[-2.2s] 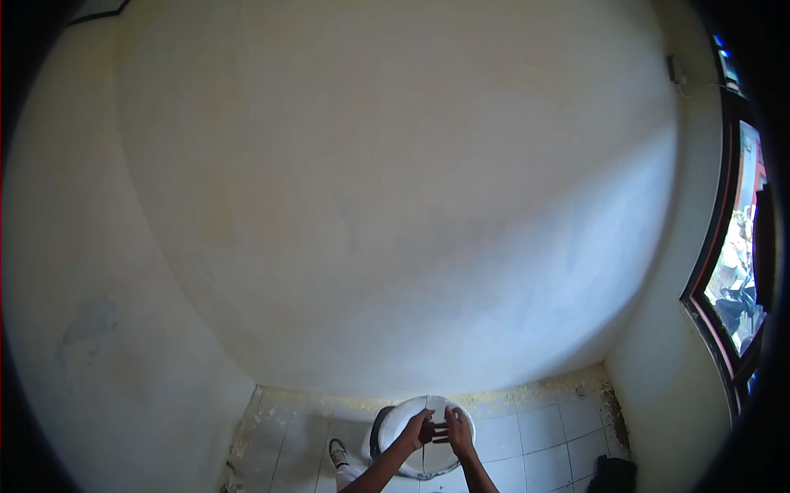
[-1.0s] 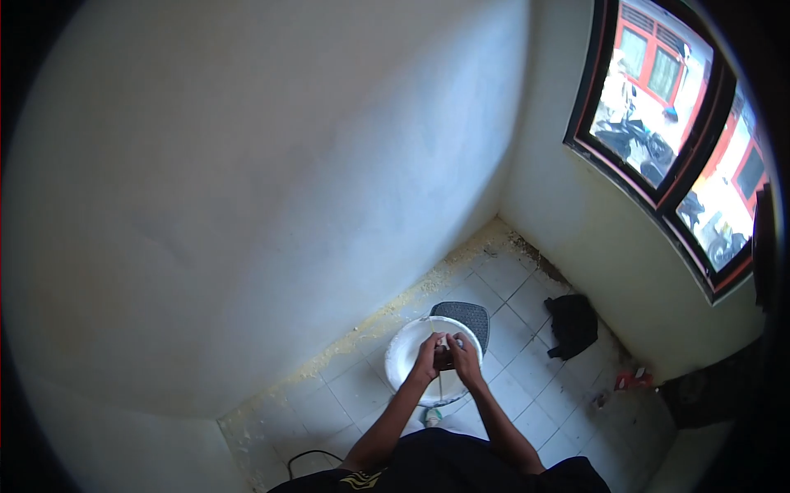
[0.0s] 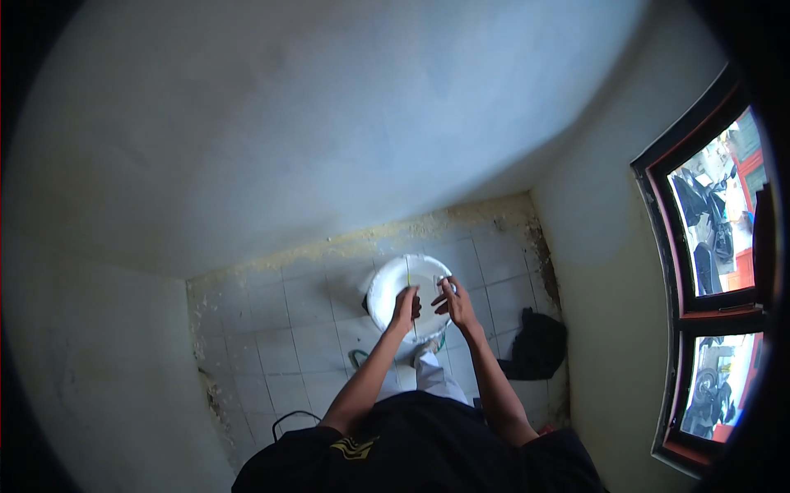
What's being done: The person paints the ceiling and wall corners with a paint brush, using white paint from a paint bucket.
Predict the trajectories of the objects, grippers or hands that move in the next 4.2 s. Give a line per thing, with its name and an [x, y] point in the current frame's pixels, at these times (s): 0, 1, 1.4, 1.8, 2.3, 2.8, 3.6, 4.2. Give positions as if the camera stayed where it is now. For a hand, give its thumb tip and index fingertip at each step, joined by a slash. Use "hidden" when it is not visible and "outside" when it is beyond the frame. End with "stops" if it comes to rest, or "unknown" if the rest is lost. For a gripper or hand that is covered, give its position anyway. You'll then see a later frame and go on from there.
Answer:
paint brush: [442, 282] [438, 286] [436, 289] [423, 297] [409, 310] [407, 305] [418, 337] [441, 312]
left hand: [417, 286]/[413, 294] [374, 308]/[372, 309] [368, 304]/[365, 303] [363, 307]/[351, 304] [361, 330]/[361, 329] [375, 319]/[374, 318] [387, 365]/[378, 368] [401, 331]/[389, 334]
right hand: [448, 282]/[440, 286] [442, 288]/[441, 288] [448, 287]/[442, 290] [426, 298]/[427, 298] [409, 312]/[408, 307] [411, 307]/[409, 303] [432, 335]/[433, 332] [455, 315]/[461, 312]

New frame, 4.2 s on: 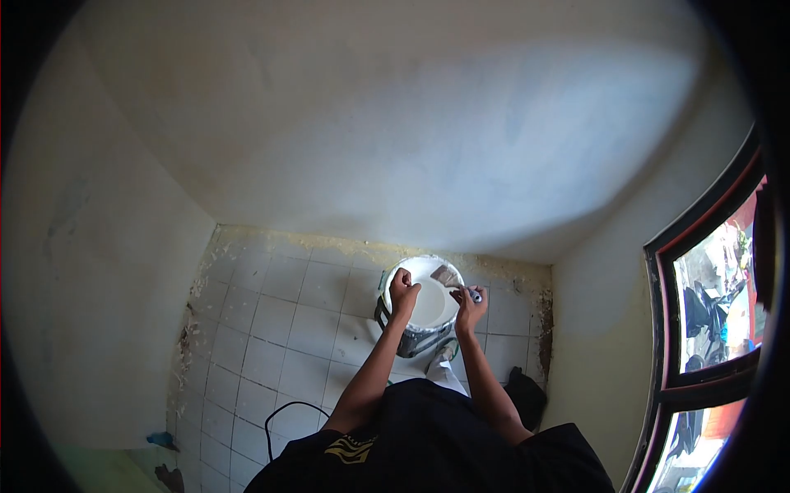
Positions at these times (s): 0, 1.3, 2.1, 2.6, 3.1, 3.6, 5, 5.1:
white paint bucket: [426, 293] [426, 293] [421, 294] [423, 299] [424, 299] [425, 301] [316, 348] [306, 351]
paint brush: [454, 282] [433, 264] [427, 280] [438, 284] [440, 284] [437, 282] [322, 313] [309, 322]
left hand: [417, 285]/[408, 282] [403, 270]/[397, 263] [395, 294]/[380, 290] [420, 280]/[415, 285] [427, 282]/[426, 283] [435, 282]/[430, 283] [311, 316]/[323, 321] [301, 323]/[311, 328]
right hand: [465, 288]/[471, 289] [446, 252]/[444, 255] [427, 274]/[427, 274] [434, 285]/[434, 283] [437, 279]/[435, 282] [438, 274]/[426, 282] [315, 311]/[318, 319] [302, 321]/[304, 324]

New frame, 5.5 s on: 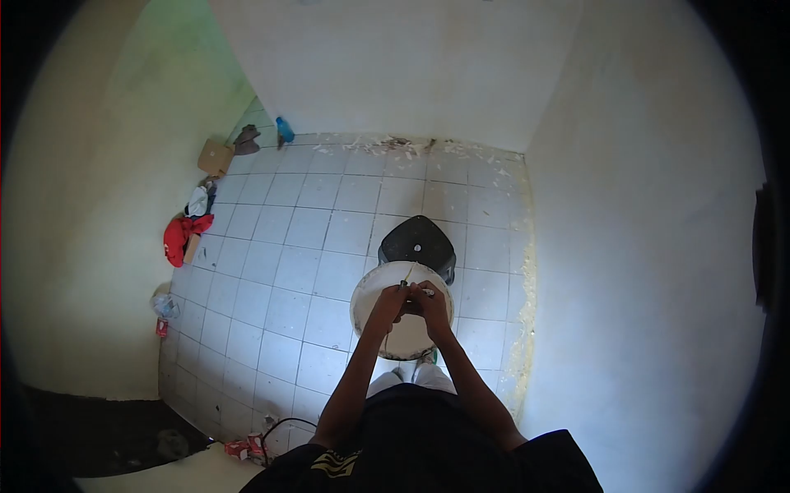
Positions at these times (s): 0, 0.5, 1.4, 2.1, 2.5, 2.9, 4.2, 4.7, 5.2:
white paint bucket: [401, 311] [358, 232] [302, 138] [296, 101] [290, 94] [272, 86] [275, 82] [273, 84] [266, 82]
paint brush: [420, 291] [388, 213] [325, 123] [319, 90] [308, 80] [291, 73] [288, 73] [288, 82] [279, 84]
left hand: [408, 286]/[410, 297] [369, 209]/[366, 217] [306, 123]/[301, 129] [293, 95]/[288, 99] [291, 86]/[286, 90] [278, 77]/[274, 81] [272, 81]/[269, 84] [280, 79]/[278, 81] [273, 77]/[270, 80]
right hand: [416, 286]/[412, 292] [381, 205]/[379, 213] [320, 114]/[319, 124] [317, 81]/[317, 88] [308, 72]/[307, 79] [291, 65]/[290, 72] [289, 66]/[288, 71] [289, 75]/[286, 81] [278, 78]/[276, 84]

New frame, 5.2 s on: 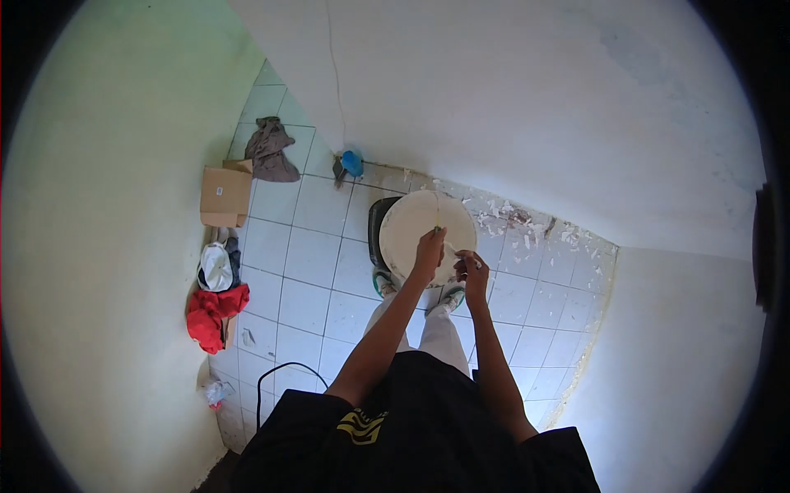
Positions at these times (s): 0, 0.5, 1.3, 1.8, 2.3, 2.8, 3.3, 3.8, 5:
paint brush: [459, 254] [450, 251] [438, 249] [411, 261] [401, 266] stops
left hand: [446, 226]/[440, 239] [428, 224]/[424, 236] [378, 241]/[377, 250] [371, 238]/[376, 245] stops
right hand: [469, 251]/[457, 255] [455, 252]/[452, 254] [444, 253]/[442, 250] [407, 260]/[411, 256] [411, 231]/[415, 233] [443, 127]/[465, 123] [429, 130]/[451, 123] [434, 134]/[452, 115] [477, 120]/[470, 112]

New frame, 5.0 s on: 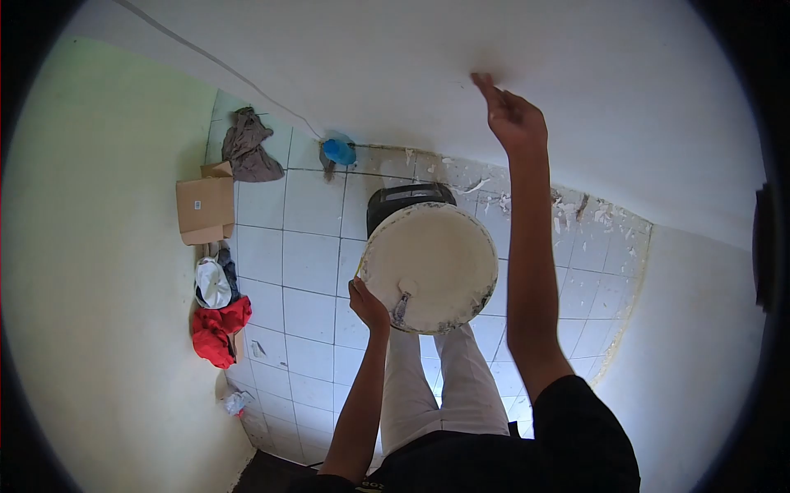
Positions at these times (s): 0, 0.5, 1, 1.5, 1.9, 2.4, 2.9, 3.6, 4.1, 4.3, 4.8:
right hand: [503, 92]/[488, 77] [485, 105]/[471, 95] [485, 104]/[469, 95] [483, 105]/[470, 97] [486, 102]/[473, 95] [486, 105]/[476, 96] [429, 112]/[457, 82] [428, 127]/[447, 89] [429, 123]/[447, 90] [430, 124]/[447, 91] [430, 127]/[442, 96]

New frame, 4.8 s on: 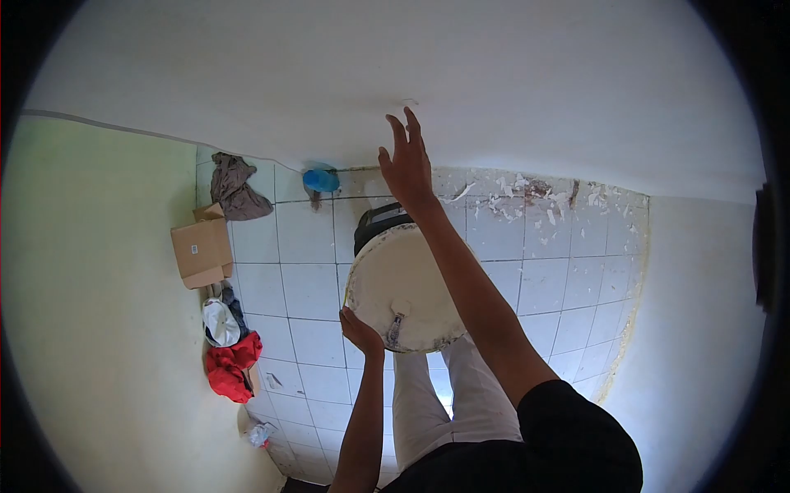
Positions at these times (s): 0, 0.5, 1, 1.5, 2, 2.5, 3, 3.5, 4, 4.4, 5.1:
left hand: [345, 310]/[351, 305] [346, 310]/[352, 305] [345, 310]/[353, 306] [345, 310]/[354, 306] [344, 310]/[353, 306] [346, 311]/[355, 306] [345, 310]/[354, 306] [345, 310]/[354, 307] [328, 305]/[326, 302] [363, 159]/[362, 148] [404, 122]/[401, 117]
right hand: [386, 150]/[392, 117] [382, 149]/[388, 116] [389, 141]/[395, 113] [391, 155]/[391, 122] [394, 166]/[394, 141] [400, 156]/[402, 130] [400, 158]/[399, 130] [400, 155]/[400, 129] [400, 147]/[403, 122] [404, 140]/[407, 116] [417, 115]/[424, 112]

